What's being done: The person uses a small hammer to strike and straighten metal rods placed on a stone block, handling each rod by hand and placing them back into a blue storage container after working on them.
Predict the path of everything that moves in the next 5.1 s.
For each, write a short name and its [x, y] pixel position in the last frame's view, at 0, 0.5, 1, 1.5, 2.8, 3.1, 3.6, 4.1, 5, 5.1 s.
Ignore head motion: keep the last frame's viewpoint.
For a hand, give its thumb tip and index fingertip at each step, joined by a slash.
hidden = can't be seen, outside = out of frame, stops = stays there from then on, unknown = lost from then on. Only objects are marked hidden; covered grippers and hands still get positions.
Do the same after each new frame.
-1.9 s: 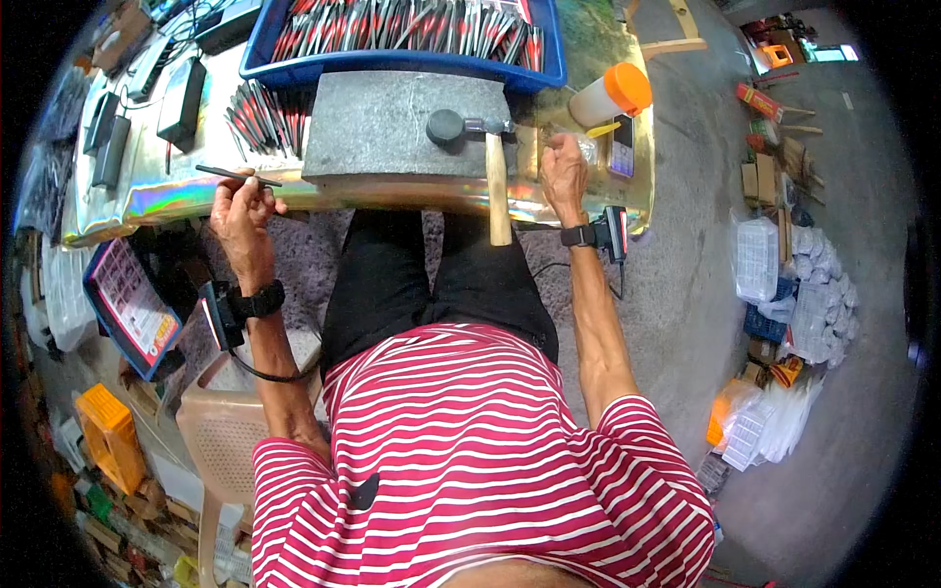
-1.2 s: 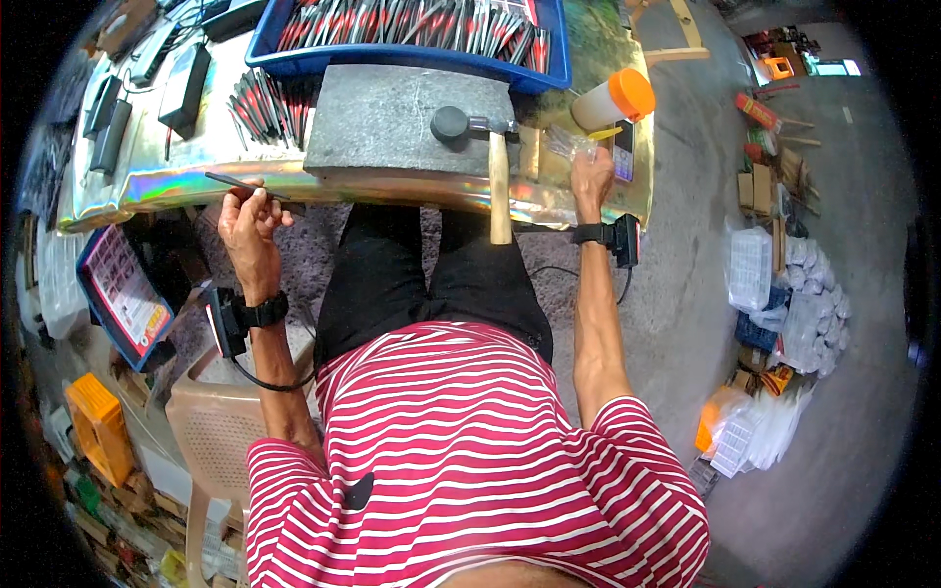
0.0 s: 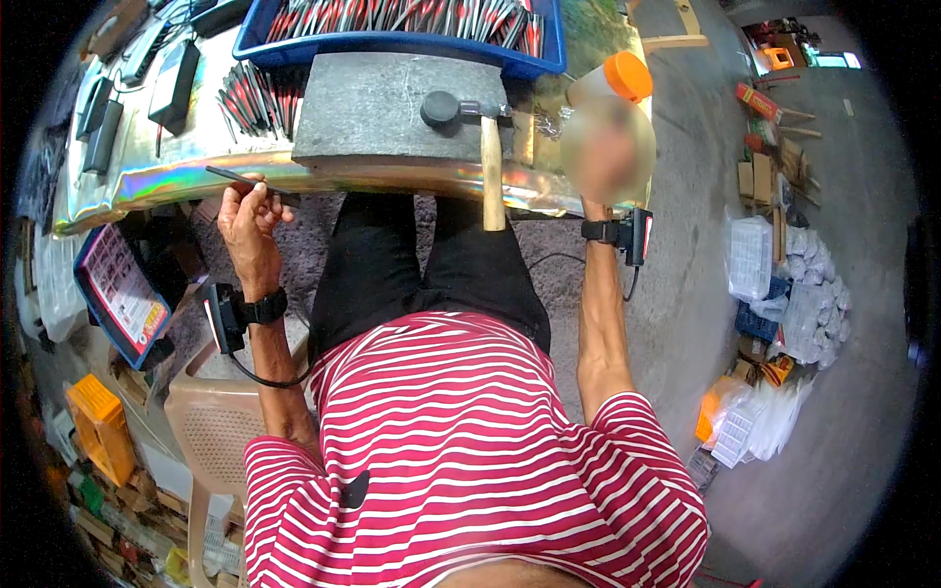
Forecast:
red and black metal rod: [250, 182] hidden hidden hidden hidden [245, 188] [257, 189] [270, 188] [340, 165] [359, 157]
small clear plastic bag: [580, 128] [595, 127] [605, 145] [609, 146] hidden hidden hidden hidden hidden hidden
left hand: [259, 185]/[261, 174] [258, 184]/[261, 174] [253, 183]/[255, 171] [270, 178]/[271, 169] [251, 209]/[250, 199] [256, 193]/[256, 181] [270, 195]/[271, 183] [285, 196]/[283, 184] [355, 168]/[358, 159] [376, 161]/[380, 152]
right hand: [598, 131]/[605, 125] [607, 142]/[613, 135] [593, 150]/[600, 149] [597, 152]/[602, 148] outside [550, 84]/[554, 71] [574, 154]/[573, 149] [561, 139]/[568, 140] [572, 144]/[572, 153] [578, 142]/[579, 144]

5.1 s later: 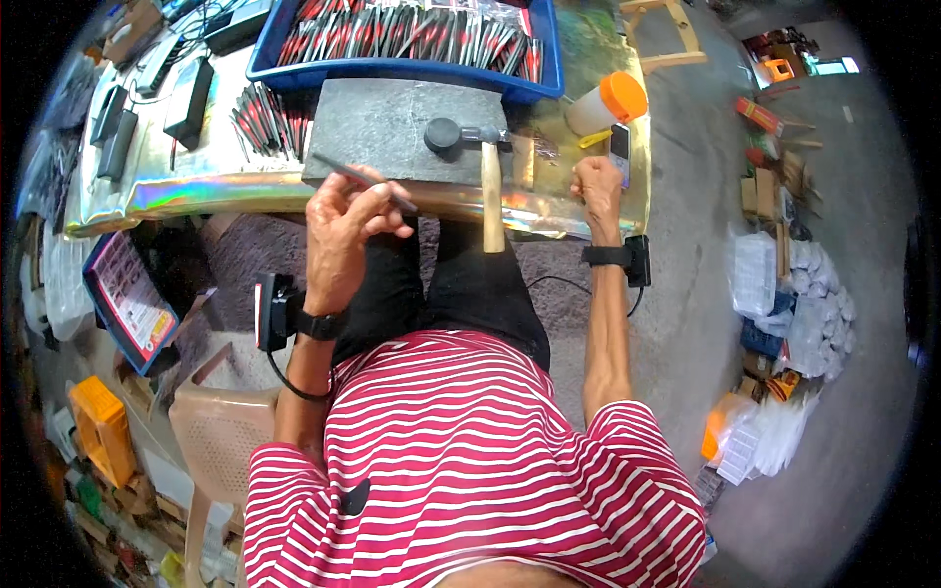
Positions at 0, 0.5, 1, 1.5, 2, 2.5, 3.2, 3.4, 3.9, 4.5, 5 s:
small hammer with wooden handle: [491, 182] [491, 182] [491, 182] [491, 182] [491, 182] [491, 182] [491, 182] [491, 182] [490, 183] [494, 181] [545, 135]
red and black metal rod: [365, 181] [396, 154] [387, 162] [381, 153] [404, 132] [427, 106] [423, 105] [422, 105] [426, 105] [454, 119] [463, 121]
tiny metal pin: hidden [456, 176] [436, 179] [437, 179] [439, 170] hidden hidden hidden hidden hidden hidden
left hand: [380, 185]/[385, 176] [410, 155]/[422, 149] [393, 155]/[414, 162] [411, 162]/[408, 156] [429, 144]/[429, 143] [444, 123]/[441, 122] [442, 119]/[439, 120] [442, 118]/[441, 121] [444, 120]/[442, 118] [455, 133]/[452, 122] [456, 132]/[459, 125]
right hand: [577, 164]/[578, 167] [468, 173]/[459, 161] [448, 175]/[445, 164] [445, 180]/[446, 167] [455, 165]/[461, 152] [513, 178]/[515, 160] [511, 194]/[509, 190] [508, 191]/[498, 194] [493, 188]/[481, 196] [499, 185]/[482, 196] [549, 169]/[554, 162]

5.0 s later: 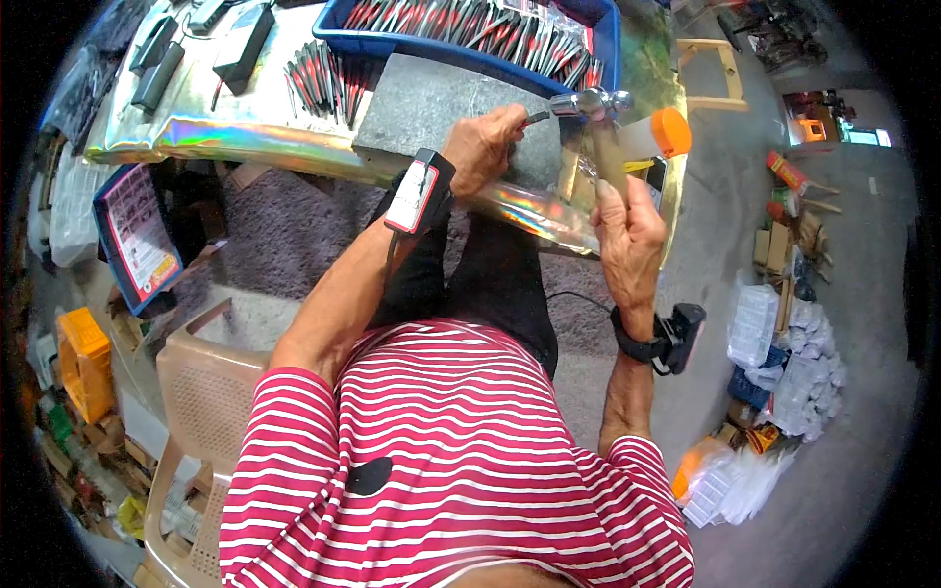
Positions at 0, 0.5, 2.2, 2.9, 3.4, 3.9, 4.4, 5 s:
small hammer with wooden handle: [607, 154] [713, 142] [539, 183] stops
red and black metal rod: [522, 123] [521, 123] outside [383, 5] hidden hidden hidden hidden
left hand: [513, 132]/[518, 126] [514, 134]/[518, 122] [419, 2]/outside [386, 14]/[385, 8] [296, 99]/[291, 86] [303, 103]/[297, 95] [302, 84]/[281, 83] [304, 86]/[284, 90]
right hand: [602, 187]/[606, 181] [685, 189]/[698, 179] [535, 192]/[519, 209] [591, 199]/[585, 202] [596, 189]/[596, 184] [597, 185]/[602, 181] [605, 181]/[608, 187] [596, 184]/[600, 192]

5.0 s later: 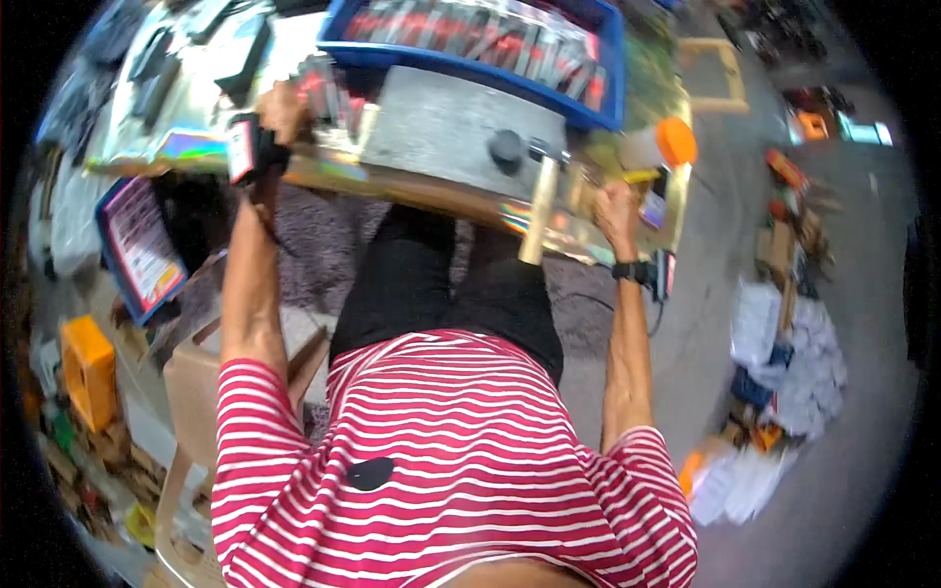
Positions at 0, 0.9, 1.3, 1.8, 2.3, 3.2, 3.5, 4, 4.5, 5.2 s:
red and black metal rod: hidden [264, 103] [275, 100] [411, 138] [473, 179] [482, 183] [471, 175] [475, 149] [490, 130] [494, 115]
tiny metal pin: hidden hidden hidden [597, 193] [528, 201] [532, 197] [529, 198] [518, 181] [512, 170] hidden
left hand: [305, 96]/[285, 100] [279, 98]/[269, 95] [295, 101]/[291, 92] [419, 136]/[421, 133] [475, 170]/[484, 177] [480, 175]/[504, 183] [491, 177]/[494, 178] [505, 164]/[509, 162] [507, 140]/[505, 137] [511, 127]/[508, 129]
right hand: [600, 192]/[604, 200] [608, 198]/[610, 194] [612, 193]/[611, 191] [611, 199]/[606, 195] [550, 205]/[541, 203] [543, 202]/[538, 198] [538, 203]/[538, 206] [530, 183]/[523, 179] [527, 178]/[517, 162] [582, 234]/[577, 222]

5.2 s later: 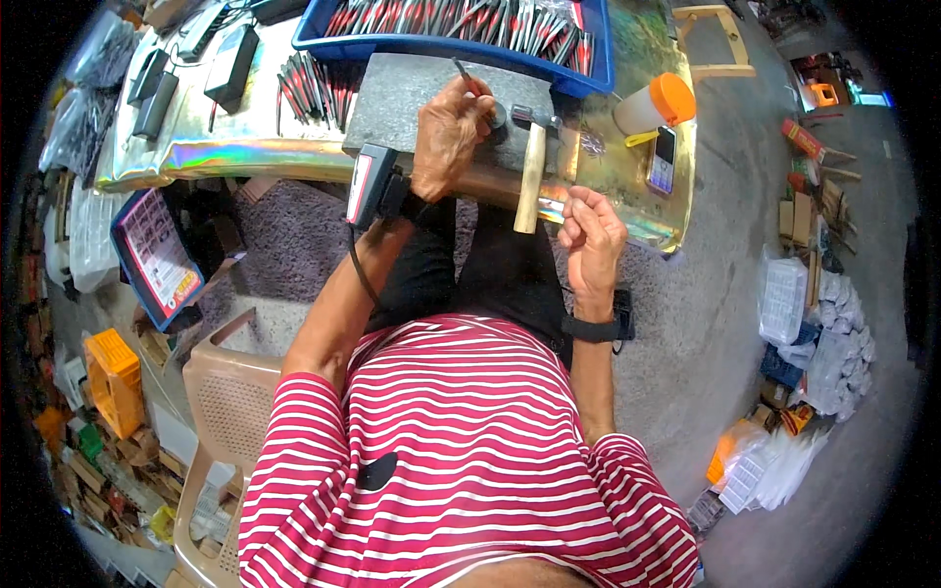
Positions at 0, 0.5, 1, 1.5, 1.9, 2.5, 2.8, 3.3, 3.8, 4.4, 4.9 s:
small hammer with wooden handle: [532, 165] [532, 165] [532, 165] [546, 165] [622, 121] [723, 117] [606, 121] [541, 167] [534, 169] stops
red and black metal rod: [473, 88] [468, 87] [488, 93] [505, 102] [507, 103] [510, 104] [512, 101] [478, 79] outside outside hidden
left hand: [492, 98]/[490, 101] [490, 97]/[486, 100] [496, 107]/[493, 100] [500, 118]/[505, 106] [501, 121]/[506, 108] [504, 122]/[514, 103] [509, 122]/[518, 106] [489, 79]/[487, 67] [372, 6]/outside [373, 8]/[370, 3] [283, 110]/[272, 107]
right hand: [580, 201]/[575, 190] [569, 194]/[565, 184] [546, 185]/[538, 193] [549, 175]/[535, 180] [621, 159]/[615, 163] [669, 160]/[677, 149] [605, 152]/[615, 160] [549, 172]/[533, 188] [537, 179]/[521, 195] [538, 180]/[524, 193] [544, 174]/[527, 188]

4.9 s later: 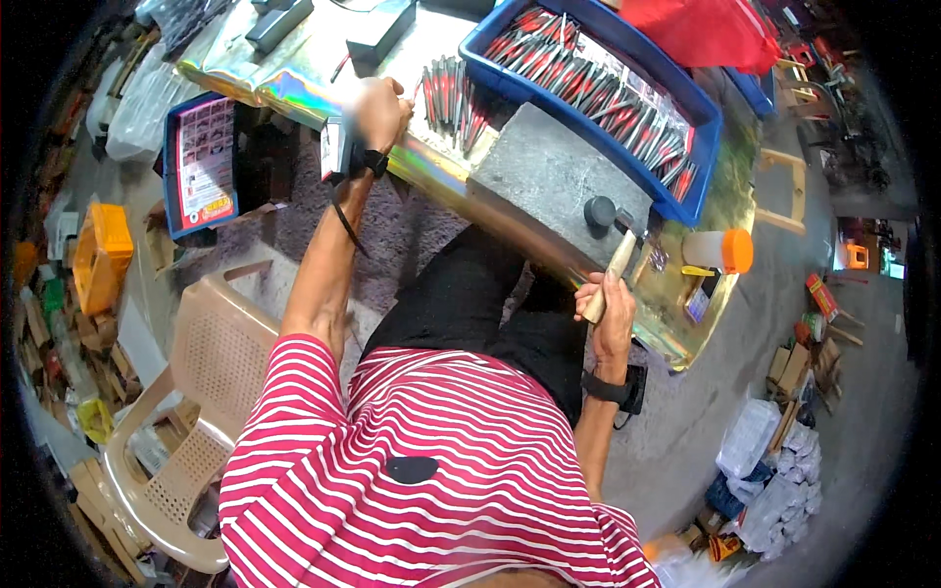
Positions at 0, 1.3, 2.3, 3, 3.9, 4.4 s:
red and black metal rod: hidden [382, 93] [538, 156] [594, 224] [594, 239] [590, 240]
left hand: [408, 99]/[396, 89] [380, 90]/[375, 81] [545, 175]/[553, 163] [602, 232]/[606, 230] [596, 244]/[604, 239] [593, 245]/[602, 241]
right hand: [616, 273]/[595, 276] [656, 274]/[655, 275] [665, 282]/[665, 281] [632, 267]/[628, 262] [634, 276]/[631, 273] [627, 275]/[626, 275]

